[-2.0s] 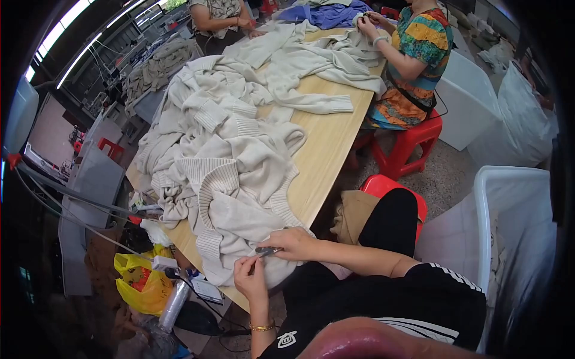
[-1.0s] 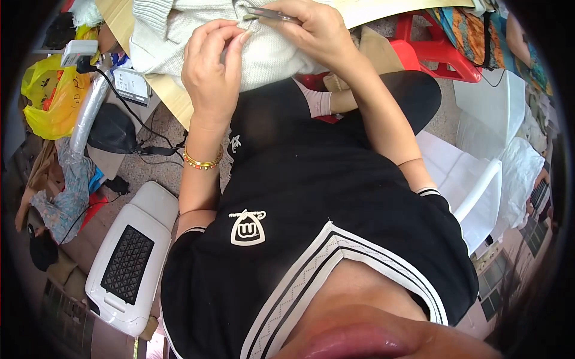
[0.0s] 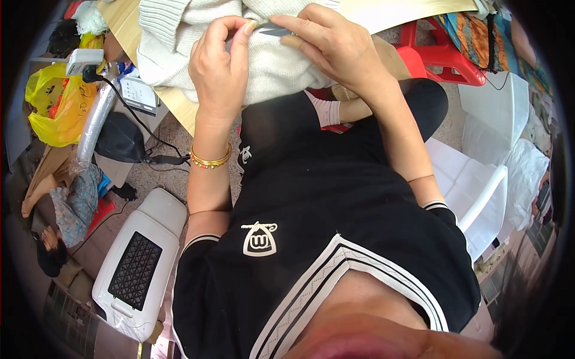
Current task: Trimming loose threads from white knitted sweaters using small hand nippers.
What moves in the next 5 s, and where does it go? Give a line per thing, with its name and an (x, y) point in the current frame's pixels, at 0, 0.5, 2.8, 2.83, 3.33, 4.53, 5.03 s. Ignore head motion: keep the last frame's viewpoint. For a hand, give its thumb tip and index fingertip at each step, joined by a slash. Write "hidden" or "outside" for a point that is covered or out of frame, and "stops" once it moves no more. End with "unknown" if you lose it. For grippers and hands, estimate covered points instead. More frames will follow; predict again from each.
small metal thread nippers: (279, 32) (270, 25) (306, 30) (306, 30) (266, 54) (259, 30) (261, 34)
white knitted buttoned sweater: (256, 52) (255, 55) (245, 73) (246, 71) stops
left hand: (251, 25)/(244, 26) (250, 21)/(245, 20) (215, 82)/(203, 73) (220, 78)/(206, 69) (225, 57)/(219, 58) (232, 59)/(231, 53) (224, 49)/(219, 45)
right hand: (289, 39)/(275, 21) (285, 28)/(269, 11) (310, 25)/outside (303, 33)/(280, 2) (257, 60)/(237, 40) (248, 36)/(244, 26) (249, 44)/(250, 23)

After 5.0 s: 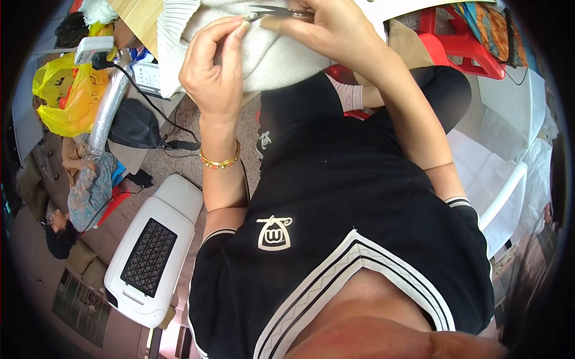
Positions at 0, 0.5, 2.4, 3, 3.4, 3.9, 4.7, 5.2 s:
small metal thread nippers: (283, 12) (271, 23) (295, 21) outside (292, 40) (289, 24) (276, 28) (274, 29)
white knitted buttoned sweater: (270, 47) (264, 46) (251, 54) (296, 40) (282, 57) (280, 54) (275, 53) (272, 56)
left hand: (243, 27)/(238, 23) (236, 26)/(233, 23) (198, 78)/(192, 68) (254, 57)/(242, 42) (259, 56)/(250, 43) (257, 49)/(255, 44) (250, 41)/(247, 36) (250, 42)/(247, 36)
right hand: (270, 22)/(270, 1) (285, 26)/(274, 7) (301, 21)/outside outside (301, 43)/(275, 14) (286, 32)/(275, 19) (289, 42)/(290, 24) (292, 42)/(299, 33)

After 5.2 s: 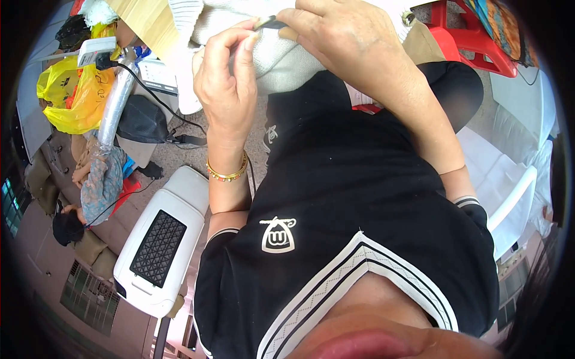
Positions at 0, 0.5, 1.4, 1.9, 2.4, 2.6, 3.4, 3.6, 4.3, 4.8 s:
small metal thread nippers: (274, 24) (318, 18) (291, 25) (277, 29) (277, 31) (280, 27) (273, 39) (269, 30) (271, 19) (311, 7)
white knitted buttoned sweater: (274, 52) (271, 56) (289, 56) (280, 55) (281, 56) (278, 57) (281, 61) (280, 59) (284, 54) (270, 51)
left hand: (251, 39)/(248, 32) (212, 81)/(199, 72) (219, 48)/(214, 31) (245, 56)/(219, 38) (249, 51)/(240, 43) (242, 50)/(234, 46) (233, 36)/(227, 34) (231, 34)/(227, 32) (248, 36)/(240, 33) (188, 77)/(186, 66)
right hand: (293, 37)/(301, 28) (291, 18)/outside (273, 48)/(245, 2) (266, 37)/(243, 22) (277, 34)/(254, 17) (271, 38)/(253, 26) (287, 43)/(274, 15) (285, 36)/(272, 15) (290, 31)/(281, 10) (290, 9)/outside

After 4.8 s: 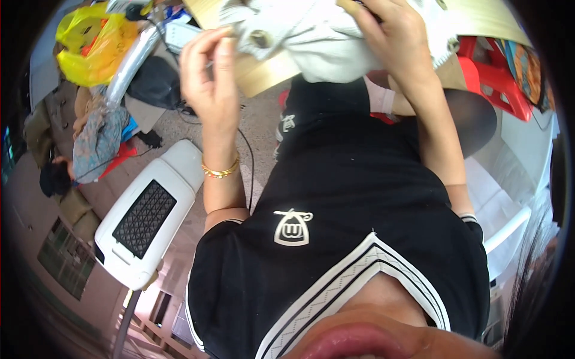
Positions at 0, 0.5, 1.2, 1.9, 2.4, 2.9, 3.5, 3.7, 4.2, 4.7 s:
small metal thread nippers: (368, 9) (400, 13) (394, 30) (371, 32) (360, 27) (345, 11) (346, 4) (345, 1) (342, 13) (332, 6)
white knitted buttoned sweater: (319, 38) (333, 42) (354, 45) (349, 47) (346, 49) (348, 48) (339, 38) (339, 39) (336, 43) (339, 45)
left hand: (228, 41)/(227, 30) (259, 47)/(259, 23) (304, 6)/outside (307, 14)/outside (307, 14)/outside (311, 23)/outside (303, 14)/(295, 1) (303, 10)/(296, 2) outside (292, 0)/outside
right hand: (348, 4)/outside (361, 5)/outside (369, 38)/outside (370, 46)/(370, 12) (356, 42)/(359, 9) (340, 22)/outside (325, 5)/outside (327, 5)/outside (347, 22)/outside (343, 19)/outside

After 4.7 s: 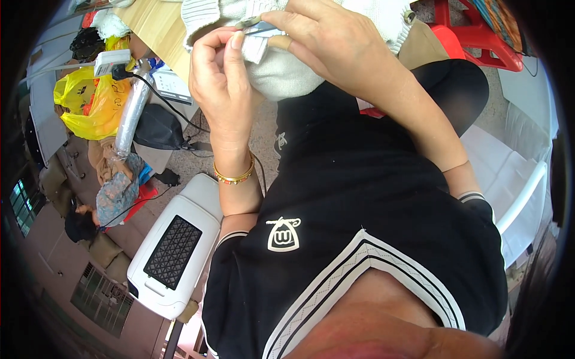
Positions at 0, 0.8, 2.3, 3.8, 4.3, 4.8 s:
small metal thread nippers: (265, 31) (270, 26) (411, 23) (215, 60) (209, 61) (189, 72)
white knitted buttoned sweater: (287, 63) (291, 59) (274, 46) (230, 61) (256, 49) (300, 14)
left hand: (235, 36)/(233, 34) (248, 42)/(242, 39) (150, 100)/(147, 91) (178, 87)/(182, 79) (181, 91)/(180, 77) (159, 103)/(166, 78)
right hand: (281, 38)/(270, 15) (284, 38)/(274, 17) (405, 25)/(408, 11) (232, 73)/(203, 56) (223, 70)/(204, 59) (219, 77)/(196, 68)

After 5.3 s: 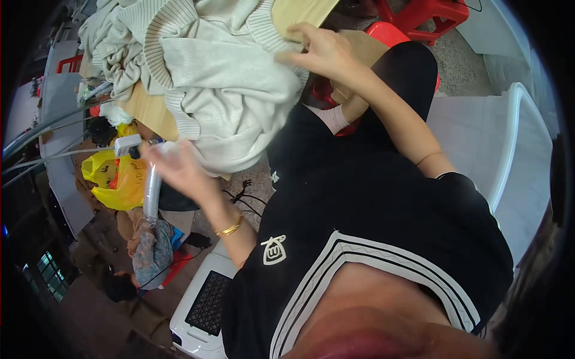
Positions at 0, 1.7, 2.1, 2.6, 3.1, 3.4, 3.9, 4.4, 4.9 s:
small metal thread nippers: (304, 49) (415, 68) (410, 71) (387, 64) (370, 68) (370, 74) (374, 75) (375, 79) (360, 81)
white knitted buttoned sweater: (229, 94) outside outside hidden hidden hidden hidden hidden hidden
white knitted buttoned sweater: (121, 49) (121, 49) outside outside outside outside outside outside (243, 108)
right hand: (279, 60)/(289, 32) (399, 63)/(393, 56) (396, 66)/(391, 60) (383, 64)/(380, 62) (368, 73)/(368, 62) (367, 78)/(371, 69) (373, 78)/(376, 71) (374, 79)/(376, 72) (353, 81)/(346, 71)

